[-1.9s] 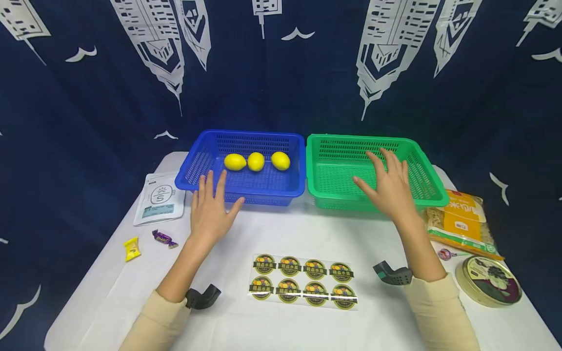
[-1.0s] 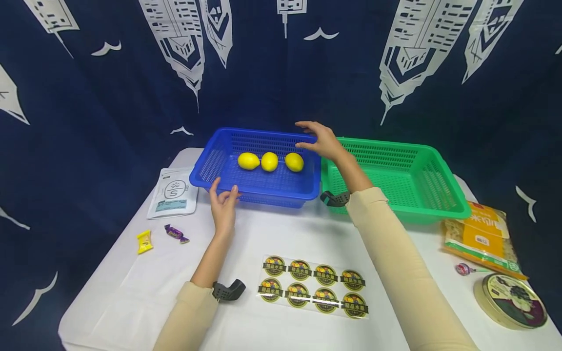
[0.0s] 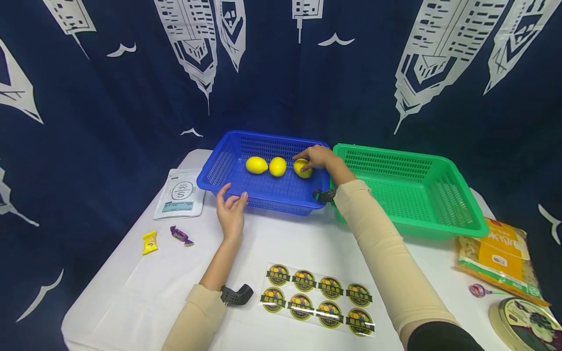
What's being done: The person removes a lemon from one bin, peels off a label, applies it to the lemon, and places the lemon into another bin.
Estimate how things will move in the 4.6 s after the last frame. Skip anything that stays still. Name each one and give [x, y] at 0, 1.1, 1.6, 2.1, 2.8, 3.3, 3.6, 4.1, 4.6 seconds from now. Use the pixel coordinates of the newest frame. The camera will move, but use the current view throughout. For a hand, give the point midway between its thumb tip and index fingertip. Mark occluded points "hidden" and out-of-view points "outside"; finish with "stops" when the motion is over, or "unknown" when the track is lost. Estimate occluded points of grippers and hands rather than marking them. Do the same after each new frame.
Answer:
yellow lemon: [302, 169] [300, 170] [300, 170] [298, 164] [326, 201] [331, 254] stops
left hand: [244, 188] [244, 189] [244, 189] [244, 189] [246, 189] [247, 190] [247, 189] [247, 191] [260, 216]
right hand: [302, 165] [303, 171] [303, 171] [302, 164] [330, 204] [335, 256] stops

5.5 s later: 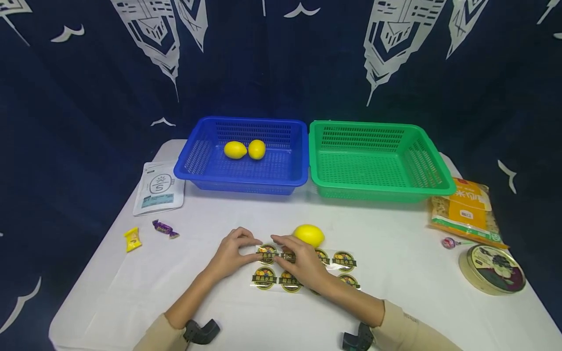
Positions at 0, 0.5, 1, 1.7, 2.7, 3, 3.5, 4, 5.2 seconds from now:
round black and gold sticker: [267, 254] [270, 257] [271, 257] [276, 265] [322, 241] [313, 240] stops
left hand: [268, 250] [269, 250] [270, 250] [270, 247] [311, 233] stops
right hand: [278, 248] [280, 246] [281, 249] [289, 262] [334, 235] [323, 232] [318, 228] [317, 229] [315, 236]

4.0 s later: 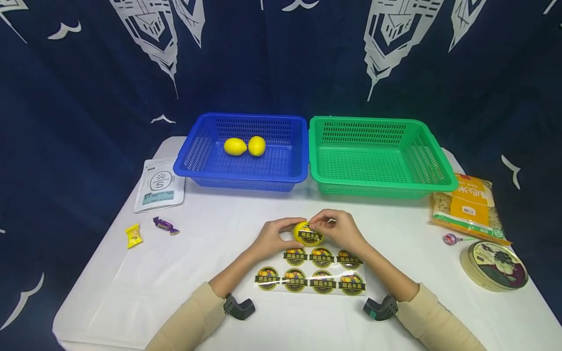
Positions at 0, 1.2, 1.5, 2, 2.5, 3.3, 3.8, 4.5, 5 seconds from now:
right hand: [316, 226] [315, 233] [314, 234] [314, 235] [313, 236] [316, 238] [318, 235] stops

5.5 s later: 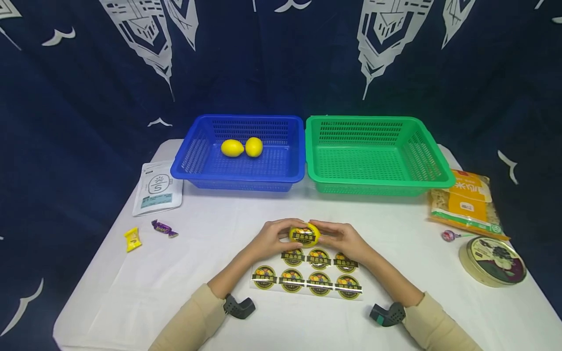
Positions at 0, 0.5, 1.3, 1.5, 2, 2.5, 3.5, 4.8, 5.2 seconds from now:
yellow lemon: [305, 235] [305, 235] [318, 198] [341, 155] [397, 116] [388, 150] [378, 159] [371, 159] [371, 159]
round black and gold sticker: [303, 236] [304, 236] [316, 199] [338, 155] [399, 115] [390, 148] [377, 155] [371, 155] [371, 155]
left hand: [310, 237] [311, 237] [324, 201] [346, 158] [406, 116] [399, 147] [385, 150] [280, 252] [276, 257]
right hand: [321, 230] [395, 189] [415, 181] [414, 181] [416, 182] [418, 183] [417, 183] [303, 238] [298, 246]

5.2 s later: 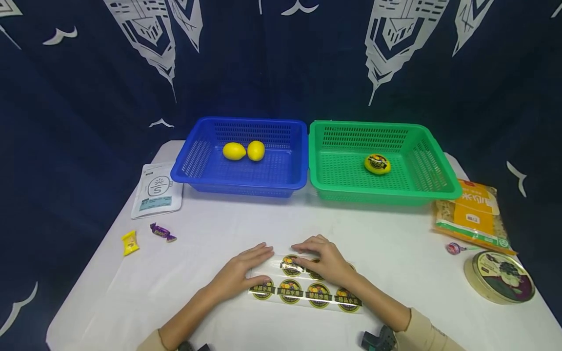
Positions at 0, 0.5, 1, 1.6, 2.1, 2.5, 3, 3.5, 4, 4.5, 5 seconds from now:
yellow lemon: [256, 150] [256, 150] [256, 150] [256, 150] [256, 150] [254, 153] [253, 154] [256, 136] [302, 203] [313, 238] [310, 240]
left hand: [277, 266] [280, 264] [228, 185] [224, 178] [224, 178] [224, 178] [224, 178] [225, 178] [225, 178] [225, 178] [265, 222]
right hand: [299, 255] [304, 252] [307, 243] [264, 128] [258, 132] [256, 144] [255, 148] [256, 132] [304, 206] [315, 238] [317, 238]

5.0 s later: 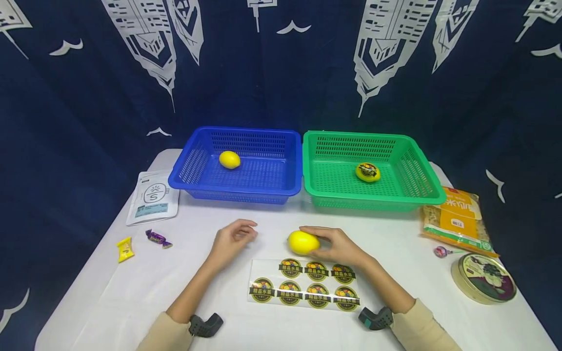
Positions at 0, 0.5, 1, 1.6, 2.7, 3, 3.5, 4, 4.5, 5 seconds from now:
round black and gold sticker: [290, 268] [290, 267] [295, 266] [297, 267] [304, 268] [314, 265] [315, 260] [315, 253] [304, 244] [302, 245]
sheet of round stickers: [304, 282] [303, 280] [307, 281] [310, 282] [307, 288] [313, 289] stops
left hand: [260, 226] [276, 262] [278, 258] [280, 258] [278, 262] [287, 234] [307, 231] [304, 240] [302, 244] [302, 245]
right hand: [311, 241] [311, 242] [314, 236] [307, 256] [317, 261] [327, 258] [329, 255] [326, 246] [313, 235] [311, 236]

